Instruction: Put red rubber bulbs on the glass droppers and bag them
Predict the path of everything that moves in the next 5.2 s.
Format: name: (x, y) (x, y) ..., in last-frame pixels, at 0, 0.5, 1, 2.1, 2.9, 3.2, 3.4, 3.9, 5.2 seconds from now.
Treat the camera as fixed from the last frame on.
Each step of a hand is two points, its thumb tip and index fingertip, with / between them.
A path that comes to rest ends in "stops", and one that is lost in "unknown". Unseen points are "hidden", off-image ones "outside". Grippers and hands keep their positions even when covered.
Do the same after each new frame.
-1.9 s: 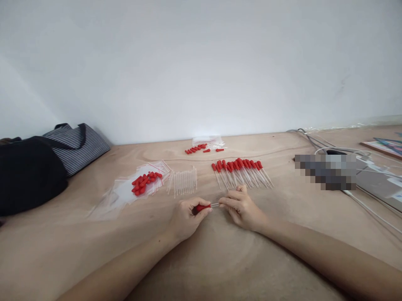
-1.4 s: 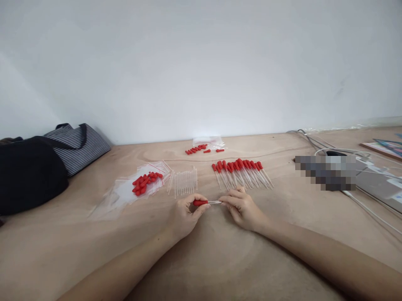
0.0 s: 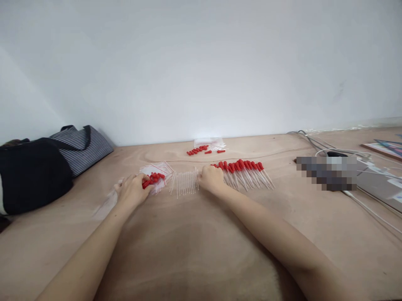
red rubber bulb: (145, 185) (144, 183) (201, 201) (209, 208) (207, 210) (208, 207) (207, 208) (207, 210) (208, 169)
clear glass dropper tube: (199, 180) (198, 179) (227, 184) (220, 208) (220, 209) (220, 207) (220, 208) (219, 209) (209, 180)
left hand: (153, 184)/(148, 182) (148, 180)/(145, 184) (203, 203)/(205, 199) (213, 209)/(214, 210) (214, 211)/(213, 210) (211, 209)/(212, 209) (212, 211)/(213, 212) (213, 212)/(213, 214) (159, 181)/(157, 180)
right hand: (202, 176)/(204, 176) (196, 177)/(199, 175) (228, 190)/(223, 187) (228, 209)/(222, 211) (225, 208)/(219, 209) (225, 207)/(220, 209) (225, 208)/(219, 211) (224, 209)/(217, 212) (210, 178)/(212, 172)

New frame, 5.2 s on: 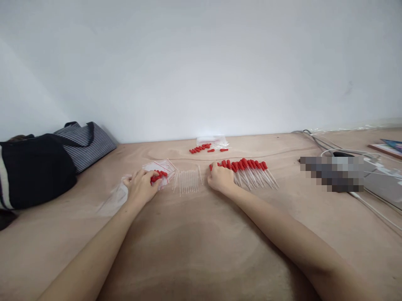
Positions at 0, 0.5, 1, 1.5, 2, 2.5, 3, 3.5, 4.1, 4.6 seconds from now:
red rubber bulb: hidden (159, 176) (169, 169) (209, 199) (209, 197) (206, 200) (208, 205) (208, 204) (209, 205) (210, 183)
clear glass dropper tube: hidden (200, 177) (200, 170) (234, 189) (223, 197) (221, 202) (222, 204) (222, 203) (223, 204) (222, 189)
left hand: (161, 178)/(160, 178) (164, 175)/(161, 173) (172, 171)/(174, 170) (210, 202)/(210, 198) (210, 202)/(214, 199) (211, 202)/(212, 200) (213, 208)/(216, 204) (214, 209)/(213, 199) (213, 209)/(214, 205) (198, 192)/(196, 179)
right hand: (213, 176)/(214, 170) (202, 173)/(205, 172) (203, 168)/(204, 169) (241, 192)/(232, 190) (233, 202)/(227, 203) (229, 207)/(225, 210) (237, 205)/(226, 208) (231, 204)/(224, 206) (230, 205)/(222, 206) (226, 193)/(222, 192)

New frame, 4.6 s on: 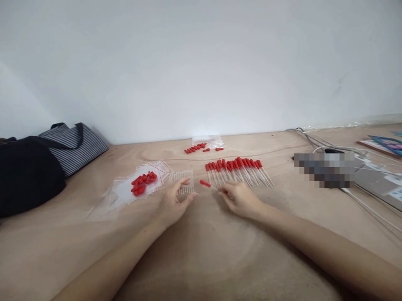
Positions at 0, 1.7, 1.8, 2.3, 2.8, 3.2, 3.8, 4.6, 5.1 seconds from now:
red rubber bulb: hidden (180, 183) (191, 192) (200, 202) (203, 198) (202, 201) (203, 205) stops
clear glass dropper tube: hidden hidden (203, 176) (229, 189) (218, 200) (217, 202) stops
left hand: (193, 193)/(190, 180) (174, 185)/(173, 186) (184, 194)/(185, 194) (203, 204)/(204, 205) (206, 202)/(207, 201) (206, 204)/(208, 201) (208, 208)/(210, 204) (209, 209)/(210, 206) (209, 209)/(209, 203)

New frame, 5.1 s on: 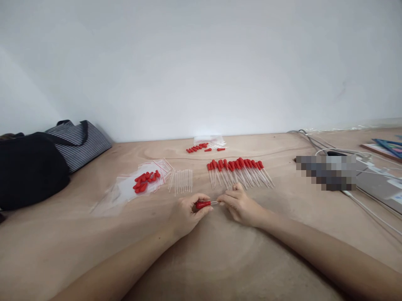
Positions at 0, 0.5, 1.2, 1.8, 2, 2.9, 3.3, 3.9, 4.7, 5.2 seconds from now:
red rubber bulb: (203, 204) (203, 204) (241, 159) (257, 169) hidden hidden hidden hidden hidden hidden
clear glass dropper tube: (217, 202) (217, 203) (251, 170) (263, 179) hidden hidden hidden hidden hidden hidden
red rubber bulb: hidden hidden hidden hidden (145, 178) (151, 177) (176, 178) (204, 200) (202, 198) (205, 204)
clear glass dropper tube: hidden hidden hidden hidden hidden hidden (207, 181) (222, 197) (216, 201) (218, 203)
left hand: (210, 208)/(210, 202) (210, 207)/(210, 206) (185, 187)/(182, 177) (159, 178)/(159, 177) (153, 177)/(154, 176) (155, 177)/(152, 179) (172, 180)/(172, 181) (206, 202)/(208, 202) (208, 200)/(207, 198) (210, 207)/(211, 203)
right hand: (226, 203)/(218, 205) (226, 202)/(217, 205) (250, 172)/(245, 170) (256, 171)/(255, 169) (250, 170)/(249, 169) unknown

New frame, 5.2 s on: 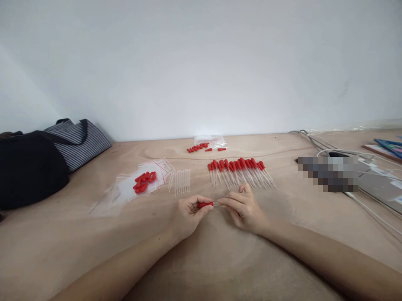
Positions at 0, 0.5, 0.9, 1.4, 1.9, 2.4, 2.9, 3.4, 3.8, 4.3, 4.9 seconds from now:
red rubber bulb: (206, 204) (205, 203) (204, 204) (203, 205) (203, 204) (241, 158) (256, 173) hidden hidden hidden hidden
clear glass dropper tube: (219, 203) (219, 203) (218, 203) (218, 203) (218, 202) (251, 170) (262, 181) hidden hidden hidden hidden
red rubber bulb: hidden hidden hidden hidden hidden hidden hidden (146, 180) (147, 178) (147, 176) (182, 185)
clear glass dropper tube: hidden hidden hidden hidden hidden hidden hidden hidden (189, 181) (188, 180) (226, 177)
left hand: (211, 208)/(212, 204) (210, 208)/(210, 202) (209, 207)/(210, 205) (210, 209)/(210, 206) (209, 207)/(209, 205) (193, 193)/(194, 184) (157, 175)/(155, 176) (153, 179)/(149, 179) (153, 178)/(148, 181) (150, 179)/(147, 176) (176, 188)/(174, 181)
right hand: (227, 204)/(217, 204) (224, 204)/(217, 202) (225, 204)/(220, 205) (225, 204)/(219, 205) (224, 203)/(218, 204) (251, 174)/(246, 171) (254, 173)/(252, 172) (212, 180)/(213, 182) (189, 175)/(194, 176) (187, 177)/(190, 174) (225, 183)/(226, 186)

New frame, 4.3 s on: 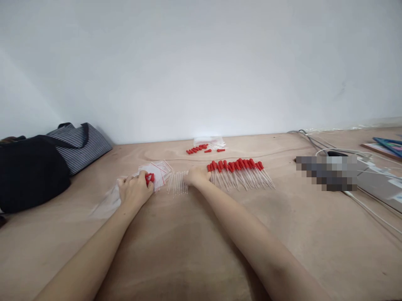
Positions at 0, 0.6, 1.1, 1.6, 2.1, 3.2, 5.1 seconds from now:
red rubber bulb: (148, 178) (182, 186) (204, 206) (206, 201) (206, 202) (205, 201) hidden
clear glass dropper tube: (188, 181) (225, 178) (225, 195) (221, 200) (219, 204) (218, 201) hidden
left hand: (150, 181)/(147, 178) (175, 189)/(173, 183) (206, 207)/(209, 206) (208, 203)/(209, 202) (209, 204)/(211, 201) (209, 206)/(210, 203) (149, 177)/(149, 179)
right hand: (187, 178)/(190, 175) (224, 184)/(225, 186) (233, 200)/(226, 199) (226, 204)/(221, 205) (225, 208)/(220, 209) (223, 203)/(220, 204) (242, 175)/(240, 176)

